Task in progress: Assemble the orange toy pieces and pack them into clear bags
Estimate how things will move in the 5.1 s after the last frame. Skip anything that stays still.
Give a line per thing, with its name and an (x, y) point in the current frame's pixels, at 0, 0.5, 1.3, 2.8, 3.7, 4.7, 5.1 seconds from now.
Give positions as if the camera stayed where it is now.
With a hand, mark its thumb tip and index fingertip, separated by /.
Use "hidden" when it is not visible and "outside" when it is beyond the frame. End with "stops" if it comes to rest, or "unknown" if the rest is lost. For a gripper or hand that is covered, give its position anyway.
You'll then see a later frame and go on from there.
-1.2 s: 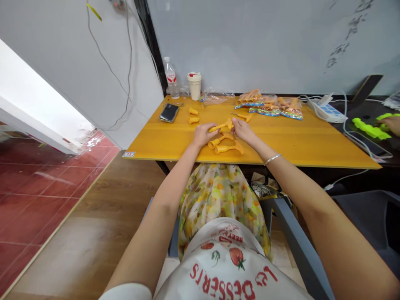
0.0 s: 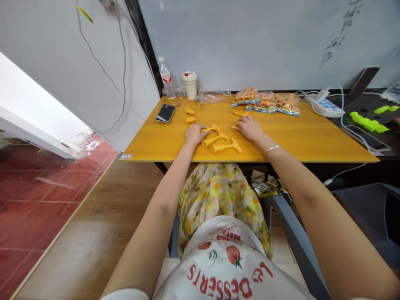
orange T-handle toy screw: (236, 127) (236, 121) (225, 121) stops
orange toy cap: (190, 120) (199, 119) (212, 113) (215, 116) (214, 118) stops
left hand: (210, 131)/(207, 129) (206, 124)/(204, 121) (215, 117)/(216, 114) (221, 117)/(220, 116) stops
right hand: (237, 127)/(236, 126) (235, 120)/(236, 121) (227, 116)/(225, 118) (227, 106)/(224, 112) (226, 108)/(228, 114) (227, 108)/(228, 125) (228, 106)/(230, 123)

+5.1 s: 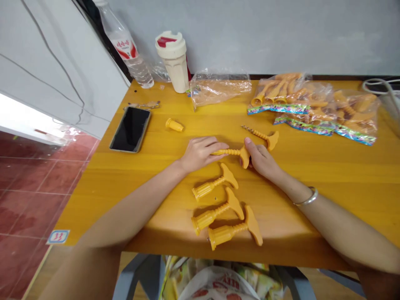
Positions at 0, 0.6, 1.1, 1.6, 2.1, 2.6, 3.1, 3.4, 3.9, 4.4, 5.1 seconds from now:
orange T-handle toy screw: (238, 153) (233, 149) (232, 150) (230, 152) (227, 151) (232, 162) stops
orange toy cap: (218, 152) (216, 149) (214, 150) (215, 151) (212, 154) (214, 162) (209, 169) stops
orange T-handle toy screw: (266, 138) (266, 138) (266, 138) (266, 138) (266, 138) (260, 135) (258, 137) (253, 137) (231, 131) (237, 135) (238, 138)
orange toy cap: (174, 125) (174, 125) (174, 125) (174, 125) (174, 125) (174, 125) (176, 126) (200, 131) (217, 133) (217, 137) (219, 141)
left hand: (227, 155)/(227, 147) (225, 151)/(222, 146) (226, 153)/(222, 146) (226, 154)/(223, 148) (223, 156)/(225, 150) (224, 149)/(226, 157) (173, 134)/(177, 113) (198, 136)/(204, 126) (218, 136)/(223, 129) (224, 139)/(224, 135) (225, 142)/(225, 137)
right hand: (245, 137)/(244, 165) (239, 145)/(233, 141) (238, 146)/(231, 143) (236, 148)/(230, 144) (249, 158)/(242, 153) (263, 151)/(259, 143) (263, 149)/(258, 141) (259, 146)/(249, 142) (236, 136)/(226, 137) (236, 133)/(232, 124) (236, 135)/(238, 146)

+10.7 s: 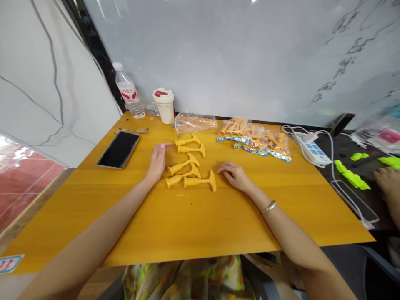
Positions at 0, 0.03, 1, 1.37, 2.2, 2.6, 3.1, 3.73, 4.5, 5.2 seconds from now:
left hand: (163, 145)/(172, 144) (163, 145)/(172, 145) (165, 145)/(169, 143) (166, 144)/(169, 142) (166, 145)/(170, 143) (166, 145)/(171, 144) (166, 145)/(171, 144) (167, 145)/(171, 144) (169, 132)/(174, 136) (196, 148)/(194, 138)
right hand: (226, 170)/(219, 173) (225, 170)/(218, 173) (250, 159)/(247, 148) (222, 164)/(220, 161) unknown

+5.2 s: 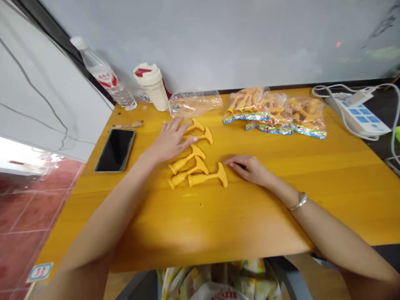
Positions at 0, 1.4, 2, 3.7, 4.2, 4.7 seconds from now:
orange T-handle toy with cap: (187, 159) (187, 159) (187, 159) (154, 144) (147, 176) (147, 176)
orange T-handle toy screw: (204, 137) (204, 137) (220, 144) hidden hidden hidden
orange toy cap: (183, 140) (183, 140) (199, 147) hidden hidden hidden
clear plastic bag: (195, 103) hidden (150, 142) (150, 140) (144, 163) (147, 161)
right hand: (231, 164)/(223, 164) (231, 163)/(225, 163) (223, 152)/(221, 140) unknown

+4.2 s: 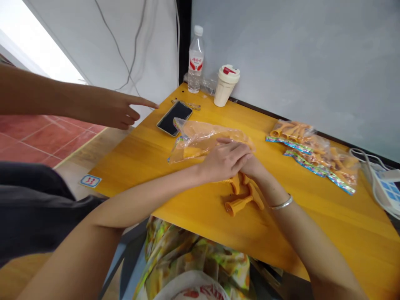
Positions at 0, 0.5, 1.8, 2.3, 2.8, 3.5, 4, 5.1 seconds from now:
left hand: (249, 156)/(247, 157) (248, 153)/(246, 157) (170, 129)/(164, 109) (172, 130)/(164, 108) (171, 116)/(161, 103) (234, 138)/(238, 127) (247, 173)/(259, 165) (224, 121)/(221, 106)

